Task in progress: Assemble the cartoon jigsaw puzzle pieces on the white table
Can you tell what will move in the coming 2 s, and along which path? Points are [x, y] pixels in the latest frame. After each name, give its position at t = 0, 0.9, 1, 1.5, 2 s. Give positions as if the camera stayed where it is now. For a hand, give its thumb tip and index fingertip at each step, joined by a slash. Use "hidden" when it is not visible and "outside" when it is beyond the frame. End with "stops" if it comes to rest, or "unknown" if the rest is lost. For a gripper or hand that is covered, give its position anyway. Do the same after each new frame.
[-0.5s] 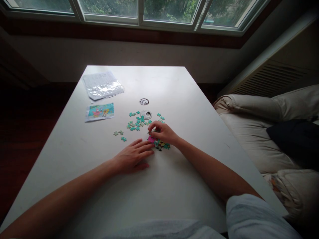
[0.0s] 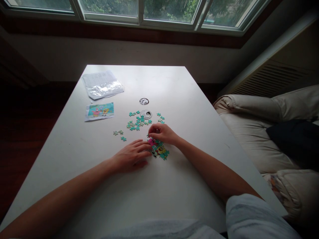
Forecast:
right hand: [150, 135]/[150, 135] [151, 135]/[151, 136] [151, 135]/[151, 136] [150, 136]/[151, 135] [154, 128]/[153, 128]

